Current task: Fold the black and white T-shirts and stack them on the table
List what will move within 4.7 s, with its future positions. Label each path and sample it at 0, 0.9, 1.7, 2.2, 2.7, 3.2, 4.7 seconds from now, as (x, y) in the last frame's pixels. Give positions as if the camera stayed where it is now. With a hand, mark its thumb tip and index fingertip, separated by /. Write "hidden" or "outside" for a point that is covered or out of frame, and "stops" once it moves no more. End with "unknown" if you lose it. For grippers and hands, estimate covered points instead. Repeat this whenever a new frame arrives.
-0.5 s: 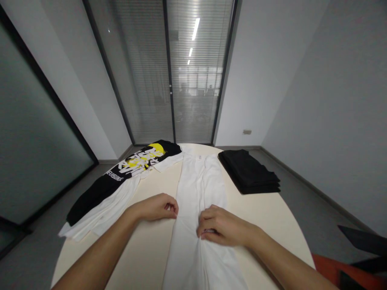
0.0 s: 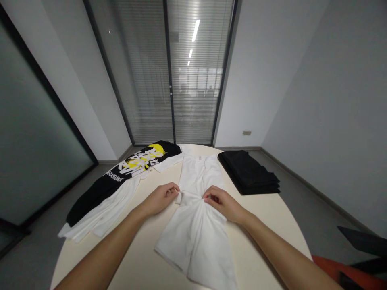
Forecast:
plain white T-shirt: (200, 205) (198, 207) (202, 208) (205, 208) (201, 196) (201, 193) (203, 193)
left hand: (180, 192)/(179, 194) (168, 236)/(173, 230) (176, 238)/(177, 242) (190, 207)/(188, 206) (189, 186)/(181, 171) (187, 180)/(181, 166) (179, 218)/(179, 219)
right hand: (203, 199)/(203, 200) (208, 270)/(200, 257) (214, 245)/(217, 241) (227, 224)/(214, 223) (213, 183)/(209, 177) (214, 181)/(222, 166) (240, 234)/(242, 229)

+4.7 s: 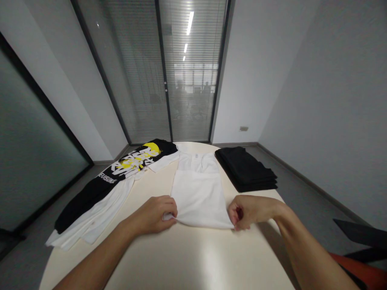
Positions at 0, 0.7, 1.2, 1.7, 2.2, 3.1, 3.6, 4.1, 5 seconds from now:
plain white T-shirt: (198, 192) (196, 206) (197, 227) (197, 234) stops
left hand: (174, 219)/(174, 220) (171, 254)/(176, 253) (173, 197)/(175, 188) (175, 210)/(174, 211) (171, 190)/(172, 192) (172, 184)/(171, 174) (178, 198)/(181, 194) (179, 202)/(182, 196) (177, 188)/(180, 188)
right hand: (237, 234)/(239, 228) (233, 264)/(231, 257) (214, 192)/(215, 193) (222, 214)/(221, 209) (217, 193)/(218, 190) (212, 181)/(211, 175) (211, 197)/(212, 196) (210, 195)/(212, 193) (209, 196)/(207, 191)

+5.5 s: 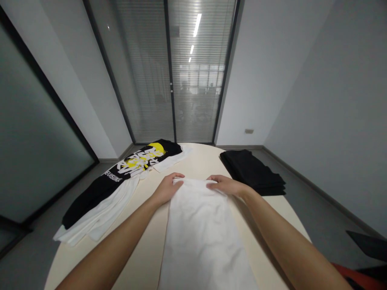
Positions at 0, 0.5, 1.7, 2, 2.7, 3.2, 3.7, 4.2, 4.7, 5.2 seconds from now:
plain white T-shirt: (203, 234) (200, 231) (201, 231) (200, 224) (198, 204) stops
left hand: (183, 180)/(184, 177) (179, 178)/(179, 172) (189, 193)/(190, 181) (186, 192)/(186, 183) (190, 199)/(192, 192) (171, 245)/(176, 234) (168, 240)/(172, 232) (160, 234)/(163, 227) (160, 235)/(160, 227) (178, 254)/(188, 230)
right hand: (205, 185)/(206, 186) (210, 181)/(208, 176) (202, 201)/(197, 188) (201, 197)/(197, 185) (201, 196)/(196, 187) (238, 254)/(230, 228) (247, 256)/(237, 233) (244, 261)/(236, 234) (240, 257)/(235, 241) (218, 256)/(212, 241)

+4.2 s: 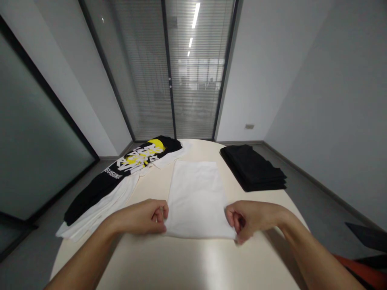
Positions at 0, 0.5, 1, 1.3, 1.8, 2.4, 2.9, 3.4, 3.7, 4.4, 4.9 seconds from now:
plain white T-shirt: (198, 199) (196, 200) (198, 199) (198, 207) (199, 228) (200, 227) (201, 227) (200, 225) (200, 225) (199, 212) (201, 207)
left hand: (161, 229)/(164, 222) (161, 230)/(161, 222) (179, 248)/(189, 225) (180, 251)/(182, 249) (192, 234)/(197, 202) (189, 202)/(189, 189) (186, 188)/(187, 178) (178, 179)/(177, 169) (176, 179)/(179, 174) (179, 168)/(177, 163) (176, 188)/(175, 181)
right hand: (244, 254)/(236, 228) (240, 250)/(236, 234) (219, 250)/(212, 235) (225, 258)/(219, 250) (202, 219)/(194, 202) (202, 201)/(200, 187) (202, 197)/(202, 179) (215, 176)/(215, 171) (216, 175)/(215, 173) (219, 166)/(220, 165) (228, 192)/(228, 188)

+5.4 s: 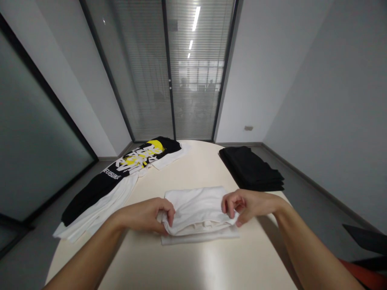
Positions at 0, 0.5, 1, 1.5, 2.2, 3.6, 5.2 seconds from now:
plain white T-shirt: (198, 213) (199, 216) (198, 217) (197, 212) (193, 214) (206, 202) (249, 164)
left hand: (169, 237)/(169, 227) (168, 248)/(171, 239) (175, 195)/(176, 191) (172, 191)/(175, 187) (186, 215)/(188, 192) (199, 218)/(194, 193) (183, 198)/(181, 185)
right hand: (241, 232)/(234, 220) (242, 246)/(233, 236) (216, 189)/(216, 191) (215, 187)/(215, 187) (208, 245)/(190, 202) (214, 184)/(218, 190) (234, 152)/(236, 146)

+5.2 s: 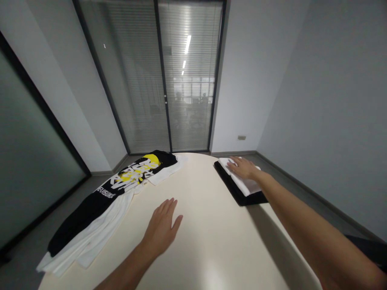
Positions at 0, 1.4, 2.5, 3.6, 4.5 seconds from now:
black T-shirt with yellow and white print: (116, 185) (115, 187) (122, 188) (166, 209) (168, 211)
left hand: (180, 216)/(177, 201) (142, 190)/(140, 176) (131, 188)/(131, 186) (184, 220)/(188, 215) (184, 236)/(196, 217)
right hand: (228, 164)/(230, 158) (204, 187)/(203, 188) (204, 189)/(202, 188) (191, 199)/(185, 188) (185, 200)/(181, 191)

